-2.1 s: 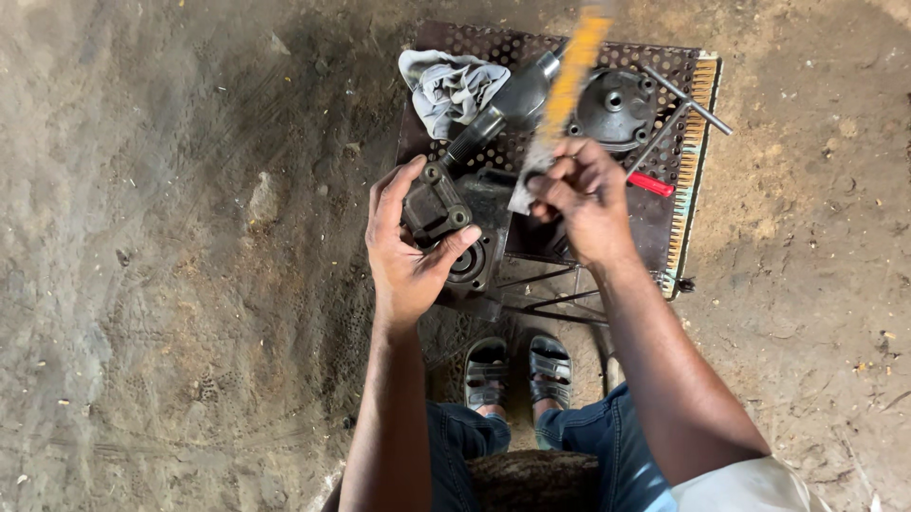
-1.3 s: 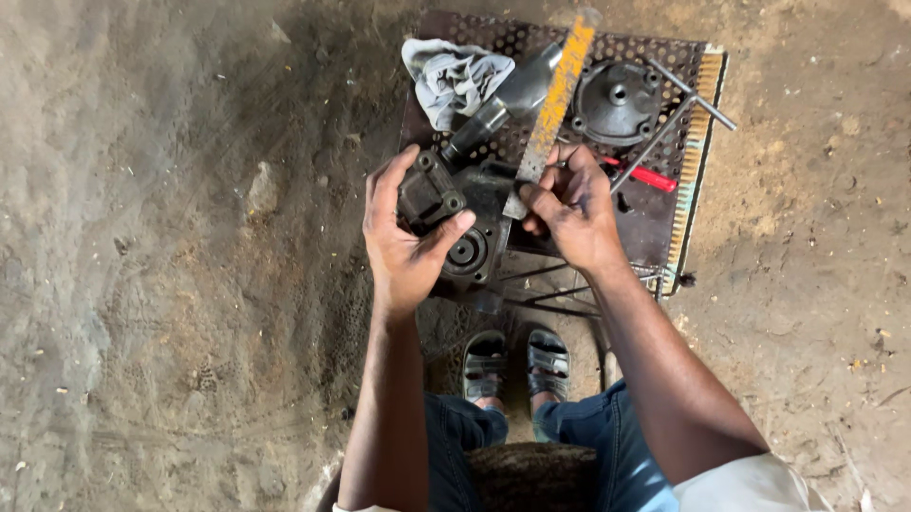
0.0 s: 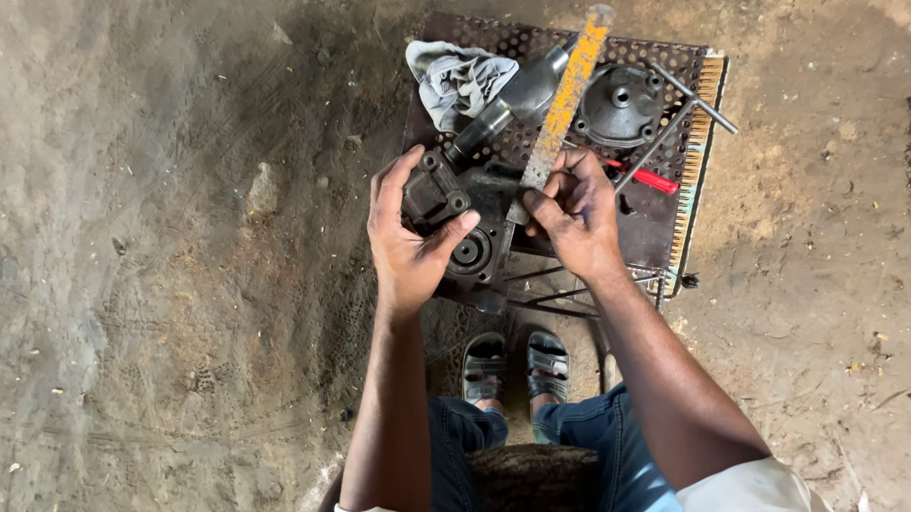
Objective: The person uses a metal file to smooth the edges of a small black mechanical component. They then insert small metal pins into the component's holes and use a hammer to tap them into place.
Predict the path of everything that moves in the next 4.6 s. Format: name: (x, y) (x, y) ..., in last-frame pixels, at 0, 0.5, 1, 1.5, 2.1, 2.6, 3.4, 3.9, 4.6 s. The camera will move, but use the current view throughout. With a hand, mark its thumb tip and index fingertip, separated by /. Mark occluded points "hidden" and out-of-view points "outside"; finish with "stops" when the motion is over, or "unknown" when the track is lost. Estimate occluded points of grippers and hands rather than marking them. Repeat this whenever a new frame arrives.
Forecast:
flat metal file with yellow paint: (561, 114) (551, 123) (583, 137) (594, 135) (600, 132) (590, 126) (578, 134) (569, 125) (565, 134)
right hand: (530, 194)/(550, 169) (530, 206)/(544, 181) (542, 219)/(560, 199) (541, 217)/(561, 196) (554, 212)/(573, 195) (540, 207)/(559, 196) (536, 205)/(558, 188) (534, 210)/(554, 192) (535, 213)/(553, 195)

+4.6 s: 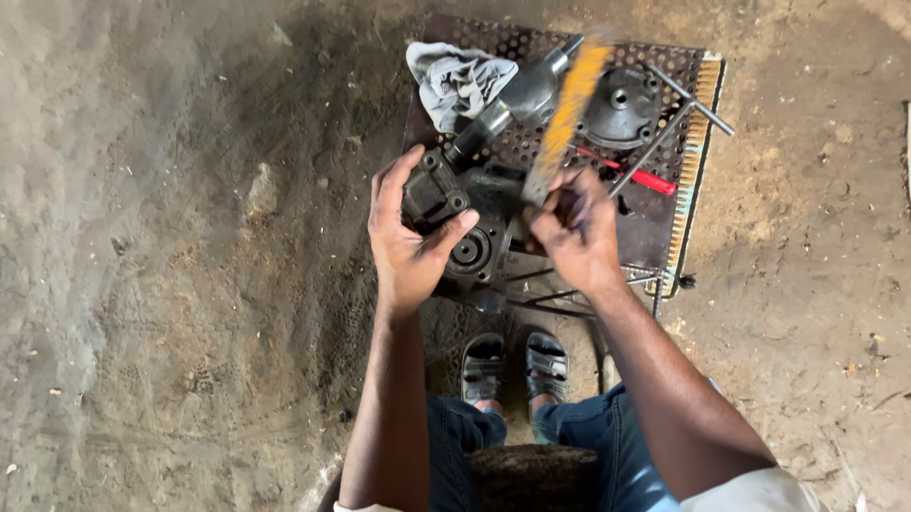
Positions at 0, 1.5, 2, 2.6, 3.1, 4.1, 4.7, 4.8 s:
flat metal file with yellow paint: (561, 131) (588, 129) (559, 129) (552, 145) (641, 118) (626, 114) (600, 123) (595, 122)
small black square cover with four holes: (433, 191) (427, 188) (428, 189) (423, 187) (418, 201) (462, 247) stops
left hand: (473, 212)/(417, 150) (470, 210)/(412, 148) (470, 209)/(413, 148) (464, 208)/(407, 150) (458, 226)/(410, 159) (467, 302)/(468, 203) (460, 296)/(458, 205) (459, 294)/(457, 205)
right hand: (532, 210)/(549, 192) (533, 201)/(539, 183) (530, 217)/(531, 196) (526, 229)/(521, 213) (577, 181)/(586, 167) (573, 181)/(586, 175) (567, 186)/(571, 172) (565, 185)/(569, 174)

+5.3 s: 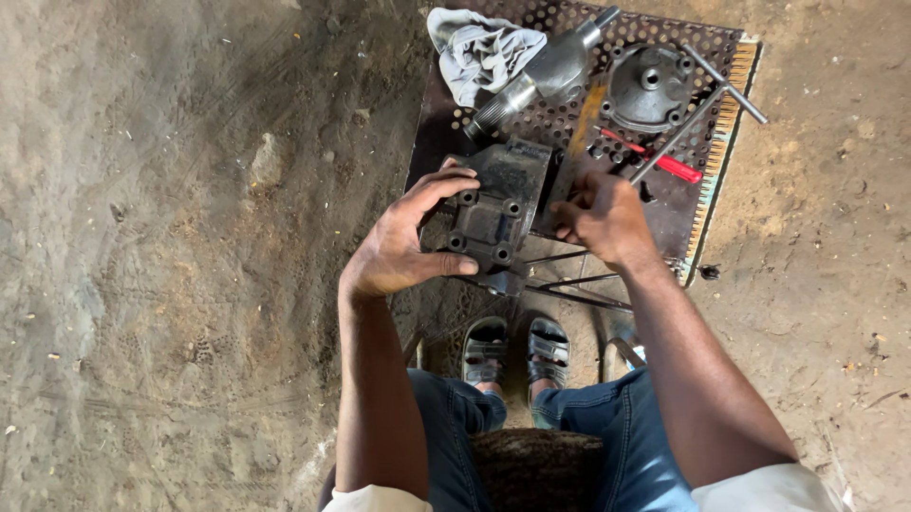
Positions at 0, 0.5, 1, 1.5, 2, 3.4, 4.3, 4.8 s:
flat metal file with yellow paint: (575, 151) (560, 159) (556, 155) (557, 133) stops
small dark metal bolt: (645, 192) (645, 192) (645, 192) (645, 192) (645, 192) hidden (523, 189) (518, 203)
right hand: (560, 206)/(561, 208) (550, 210)/(556, 201) (556, 211)/(561, 202) (503, 265)/(512, 194) (504, 264)/(516, 199) (649, 207)/(649, 196) (527, 198)/(526, 176) (525, 209)/(519, 191)

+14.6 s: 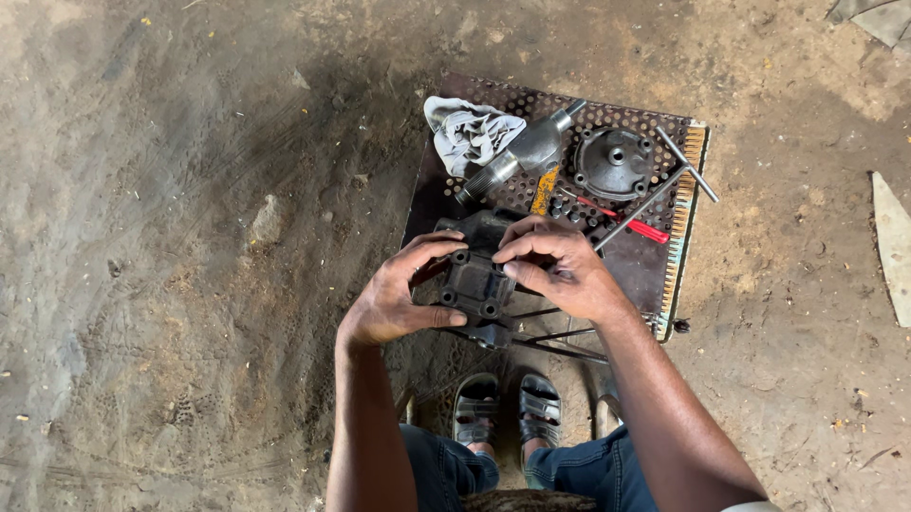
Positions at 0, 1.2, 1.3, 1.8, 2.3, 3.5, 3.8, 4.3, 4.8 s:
small black square cover with four holes: (475, 283) (474, 282) (474, 282) (473, 280) (474, 281) (461, 299) (467, 299) stops
right hand: (505, 270)/(500, 260) (504, 264)/(498, 258) (503, 268)/(507, 261) (586, 220)/(583, 206) (599, 256)/(612, 244) (456, 300)/(461, 282) (455, 304)/(457, 289) (453, 316)/(449, 293) (450, 312)/(444, 291)

